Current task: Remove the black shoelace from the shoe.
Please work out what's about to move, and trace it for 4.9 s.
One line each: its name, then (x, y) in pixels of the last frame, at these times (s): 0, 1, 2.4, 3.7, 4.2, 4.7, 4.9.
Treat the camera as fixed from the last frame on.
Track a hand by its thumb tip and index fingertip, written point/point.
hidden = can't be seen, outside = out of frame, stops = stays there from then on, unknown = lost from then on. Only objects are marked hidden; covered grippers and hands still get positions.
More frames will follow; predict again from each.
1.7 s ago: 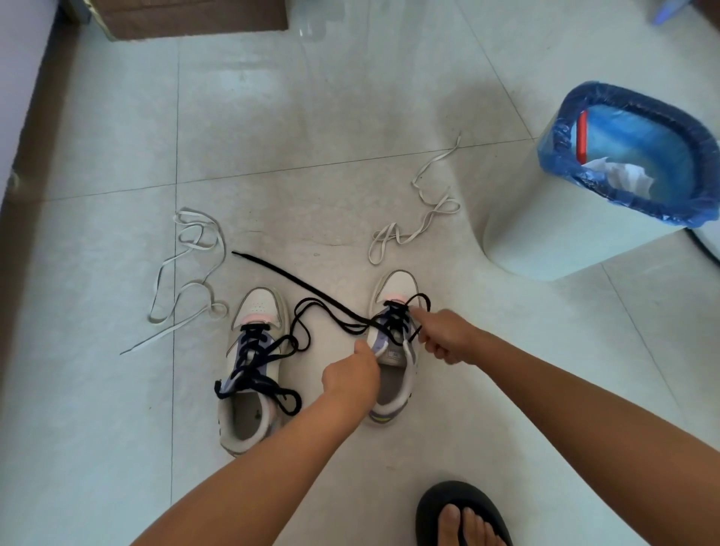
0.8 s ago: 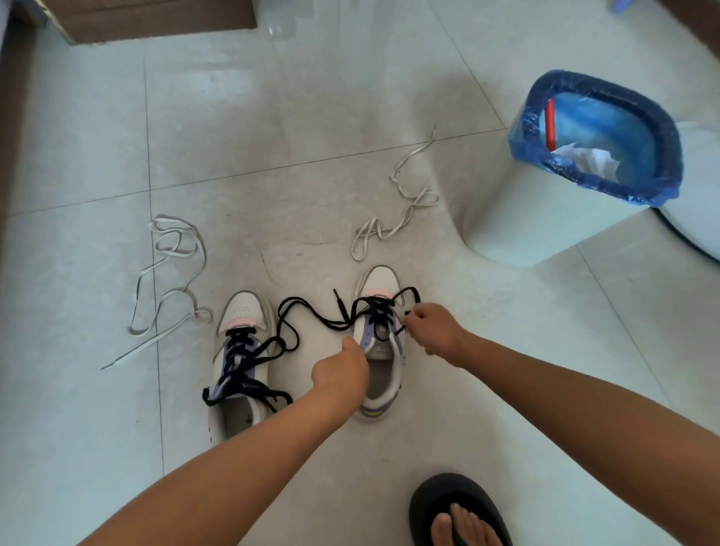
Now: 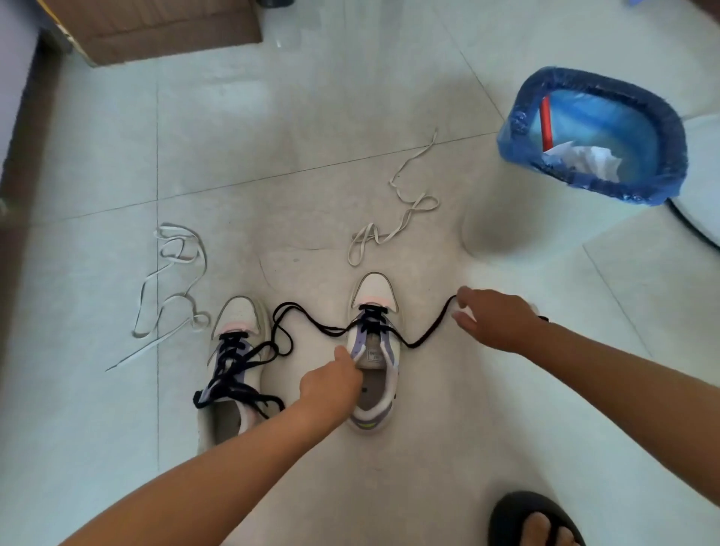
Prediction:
white and lavender sneaker: (372, 351) (385, 353) (400, 362) (394, 357) (389, 353) (378, 343) (382, 347)
black shoelace: (377, 321) (382, 325) (406, 336) (400, 334) (388, 324) (369, 315) (372, 317)
left hand: (348, 369)/(343, 362) (365, 346)/(375, 335) (314, 422)/(306, 443) (378, 317)/(384, 314) (380, 321)/(374, 336) (326, 324)/(334, 315) (363, 339)/(365, 352)
right hand: (446, 314)/(460, 313) (404, 337)/(393, 325) (544, 327)/(553, 332) (408, 364)/(413, 350) (402, 357)/(406, 343) (395, 344)/(397, 332) (395, 346)/(400, 333)

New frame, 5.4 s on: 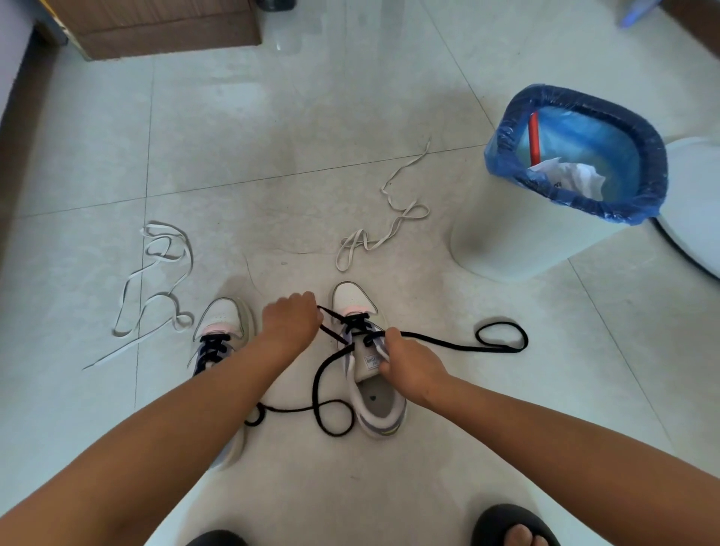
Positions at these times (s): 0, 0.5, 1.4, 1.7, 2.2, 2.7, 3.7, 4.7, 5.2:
white and lavender sneaker: (368, 360) (369, 359) (375, 362) (384, 367) (383, 367) (387, 369) (377, 360) (375, 365) (379, 371)
black shoelace: (353, 330) (357, 325) (366, 328) (373, 333) (373, 333) (380, 333) (348, 317) (331, 324) (352, 316)
left hand: (318, 313)/(313, 325) (269, 295)/(273, 288) (267, 280)/(271, 279) (289, 285)/(269, 309) (345, 329)/(341, 337) (341, 343)/(319, 352) (285, 248)/(290, 264) (344, 382)/(342, 366) (344, 385)/(344, 369)
right hand: (383, 358)/(389, 346) (383, 360)/(391, 349) (391, 366)/(398, 358) (398, 371)/(404, 363) (397, 370)/(404, 362) (393, 346)/(408, 358) (397, 280)/(402, 280) (414, 323)/(404, 320) (427, 326)/(430, 325)

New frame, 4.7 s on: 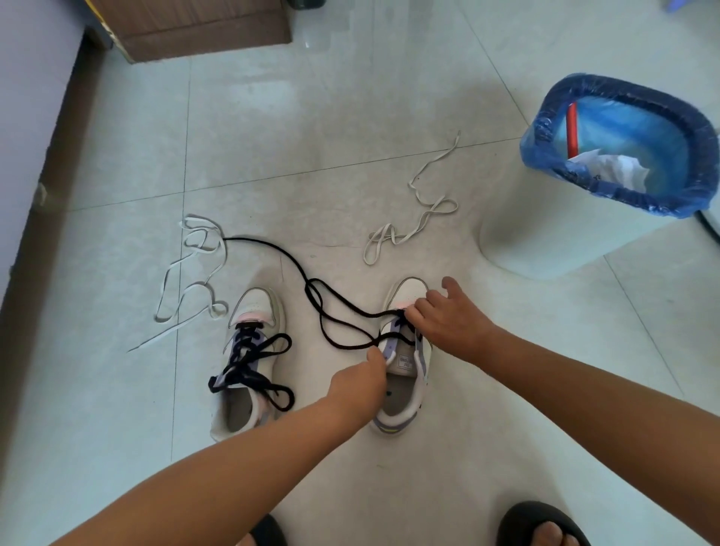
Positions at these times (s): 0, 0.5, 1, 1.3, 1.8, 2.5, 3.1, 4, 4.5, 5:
black shoelace: (360, 315) (380, 309) (380, 315) (383, 315) (401, 322) (403, 323) (401, 324) (402, 329) (401, 327) (401, 320)
left hand: (371, 373)/(370, 357) (371, 375)/(371, 360) (369, 375)/(367, 366) (370, 375)/(369, 364) (368, 373)/(369, 360) (361, 375)/(361, 363) (359, 376)/(360, 364) (374, 340)/(368, 322) (373, 344)/(388, 342) (380, 315)/(374, 308)
right hand: (442, 317)/(432, 314) (455, 321)/(459, 319) (441, 312)/(450, 326) (414, 334)/(423, 348) (464, 312)/(478, 308) (540, 287)/(545, 292) (480, 303)/(478, 308) (429, 341)/(428, 317) (426, 345)/(409, 325) (407, 334)/(403, 336)

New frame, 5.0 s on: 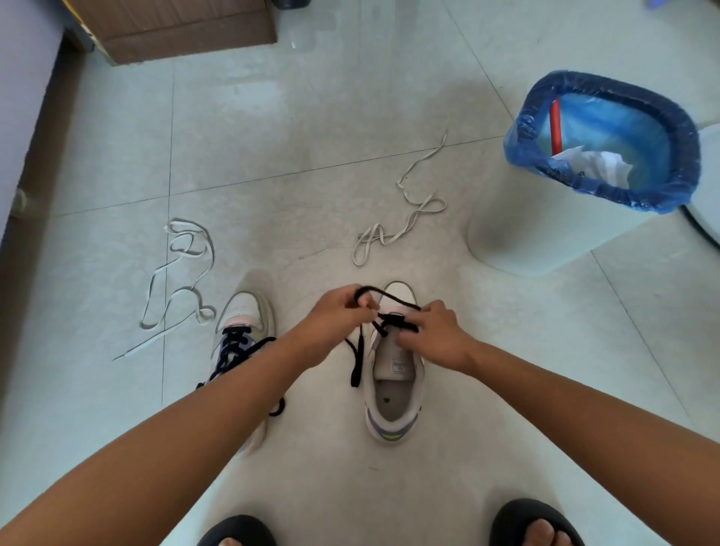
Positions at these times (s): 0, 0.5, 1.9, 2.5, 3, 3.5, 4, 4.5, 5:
white and lavender sneaker: (394, 362) (394, 362) (396, 361) (402, 370) (424, 371) (424, 374) (413, 367) (405, 350) (409, 356)
black shoelace: (389, 321) (395, 323) (411, 329) (411, 329) (411, 329) (411, 329) (415, 330) (401, 314) (392, 320)
left hand: (368, 316)/(361, 309) (312, 249)/(320, 279) (358, 279)/(344, 282) (409, 287)/(396, 291) (340, 217)/(339, 222) (374, 302)/(372, 285) (394, 326)/(389, 326) (360, 306)/(366, 308) (351, 304)/(352, 306)
right hand: (396, 334)/(392, 337) (550, 224)/(551, 261) (404, 374)/(418, 363) (408, 382)/(421, 369) (435, 387)/(452, 378) (433, 383)/(449, 375) (418, 373)/(434, 365) (414, 351)/(422, 340) (422, 359)/(433, 348)

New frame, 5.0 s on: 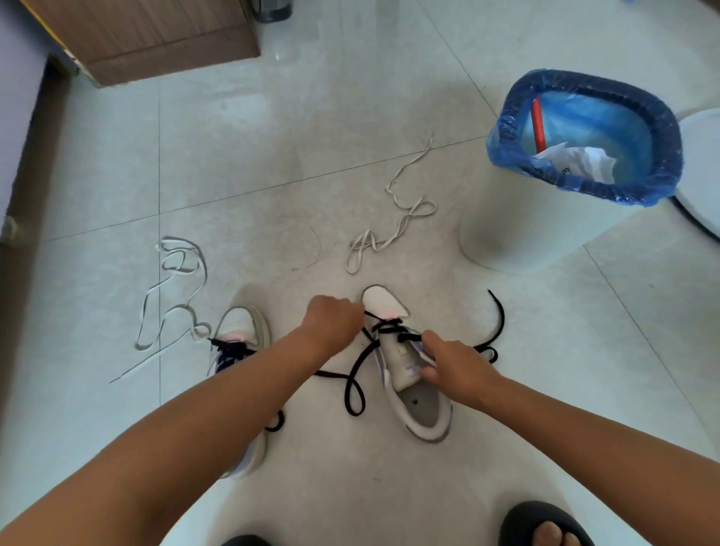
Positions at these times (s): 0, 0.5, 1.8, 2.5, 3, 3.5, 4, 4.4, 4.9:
white and lavender sneaker: (404, 364) (402, 371) (412, 372) (411, 371) (414, 375) (414, 372) (413, 371) (413, 372) (407, 374)
left hand: (345, 313)/(347, 315) (334, 314)/(331, 320) (384, 343)/(381, 336) (347, 333)/(343, 332) (387, 320)/(393, 316) (380, 333)/(367, 326) (254, 312)/(253, 299) (368, 339)/(362, 333) (379, 345)/(360, 343)
right hand: (419, 365)/(429, 353) (418, 369)/(427, 362) (426, 365)/(437, 357) (427, 365)/(438, 359) (425, 366)/(435, 358) (425, 365)/(436, 359) (430, 368)/(441, 362) (430, 368)/(440, 361) (414, 356)/(432, 363)

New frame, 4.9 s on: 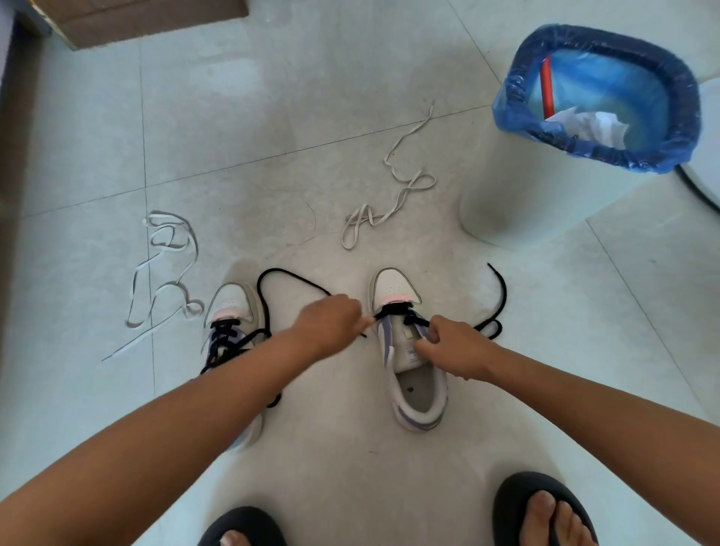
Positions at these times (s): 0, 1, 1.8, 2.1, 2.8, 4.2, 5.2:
white and lavender sneaker: (405, 349) (390, 353) (391, 353) (380, 354) stops
left hand: (376, 320)/(357, 319) (379, 328)/(374, 313) (389, 332)/(371, 320) (359, 337)/(350, 344) (348, 346)/(345, 343) (346, 357)/(349, 346) (343, 356)/(347, 345)
right hand: (412, 331)/(431, 338) (416, 255)/(419, 248) (400, 319)/(406, 320) (404, 319)/(405, 320) (408, 317)/(414, 327) (445, 283)/(456, 299) (473, 264)/(466, 281)

